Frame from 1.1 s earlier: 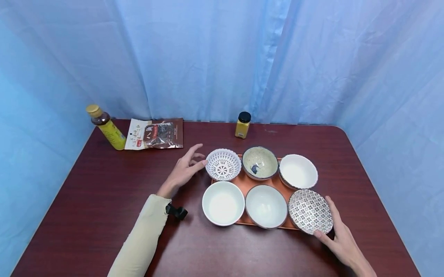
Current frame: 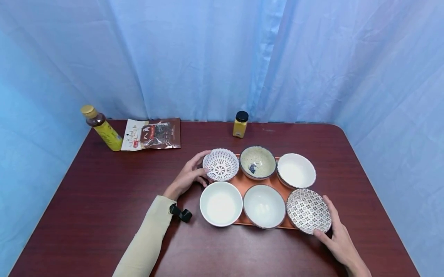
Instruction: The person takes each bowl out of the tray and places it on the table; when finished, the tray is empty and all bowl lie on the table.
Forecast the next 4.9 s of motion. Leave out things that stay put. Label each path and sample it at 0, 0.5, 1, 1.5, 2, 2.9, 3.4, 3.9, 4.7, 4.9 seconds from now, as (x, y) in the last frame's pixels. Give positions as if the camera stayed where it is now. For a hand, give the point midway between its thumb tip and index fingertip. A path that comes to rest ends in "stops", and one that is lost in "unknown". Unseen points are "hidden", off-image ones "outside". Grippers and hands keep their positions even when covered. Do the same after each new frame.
white perforated plastic bowl: (221, 165) (221, 165) (219, 164) (210, 160) (195, 159) stops
left hand: (214, 159) (213, 160) (211, 159) (201, 156) (187, 156) (186, 156) (178, 155) (168, 166) (194, 191) (202, 194)

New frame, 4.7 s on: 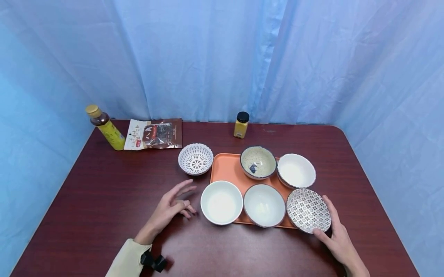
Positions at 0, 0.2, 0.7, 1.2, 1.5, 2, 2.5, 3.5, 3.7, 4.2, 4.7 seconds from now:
plain white bowl: (222, 203) (222, 203) (222, 203) (222, 203) (222, 203) (221, 203) (221, 203) (194, 198) (187, 198) (170, 193) (159, 180)
left hand: (195, 190) (203, 193) (212, 194) (213, 194) (214, 194) (214, 194) (212, 194) (185, 192) (178, 192) (162, 189) (151, 178)

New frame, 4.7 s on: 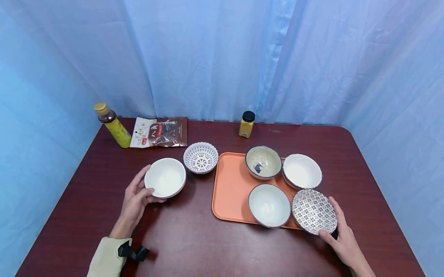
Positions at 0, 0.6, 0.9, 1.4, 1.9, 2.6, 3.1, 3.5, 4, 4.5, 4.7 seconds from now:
plain white bowl: (165, 178) (163, 163) (163, 161) stops
left hand: (156, 176) (154, 164) (154, 162) (155, 161) (155, 160) (135, 155) (154, 149) (194, 148) (231, 152) (248, 154) (251, 155)

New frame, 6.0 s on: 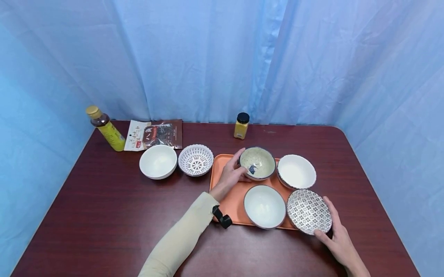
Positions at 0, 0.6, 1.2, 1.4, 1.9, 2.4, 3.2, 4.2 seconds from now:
beige bowl with blue motif: (257, 164) (251, 163) (244, 168) (237, 171) (207, 178) (170, 177) (120, 161) (119, 164)
left hand: (249, 158) (242, 158) (233, 163) (226, 166) (196, 175) (159, 174) (109, 164) (110, 169)

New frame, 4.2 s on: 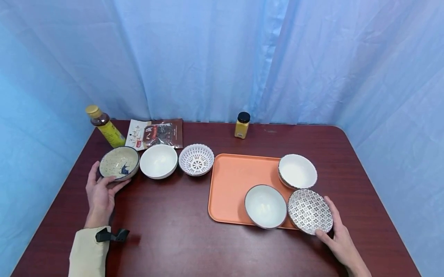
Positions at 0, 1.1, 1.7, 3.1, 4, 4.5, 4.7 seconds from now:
left hand: (110, 169) (110, 167) (83, 166) (238, 180) (258, 195) stops

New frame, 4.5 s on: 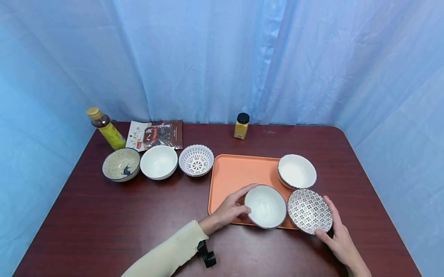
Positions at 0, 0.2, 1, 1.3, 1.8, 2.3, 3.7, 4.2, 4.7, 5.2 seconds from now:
pale bowl with dark rim: (266, 207) (265, 207) (245, 198) (227, 198) (206, 202) (196, 202) (193, 199) stops
left hand: (258, 196) (257, 195) (235, 189) (217, 190) (196, 196) (187, 197) (177, 190) (166, 182) (205, 183) (243, 177)

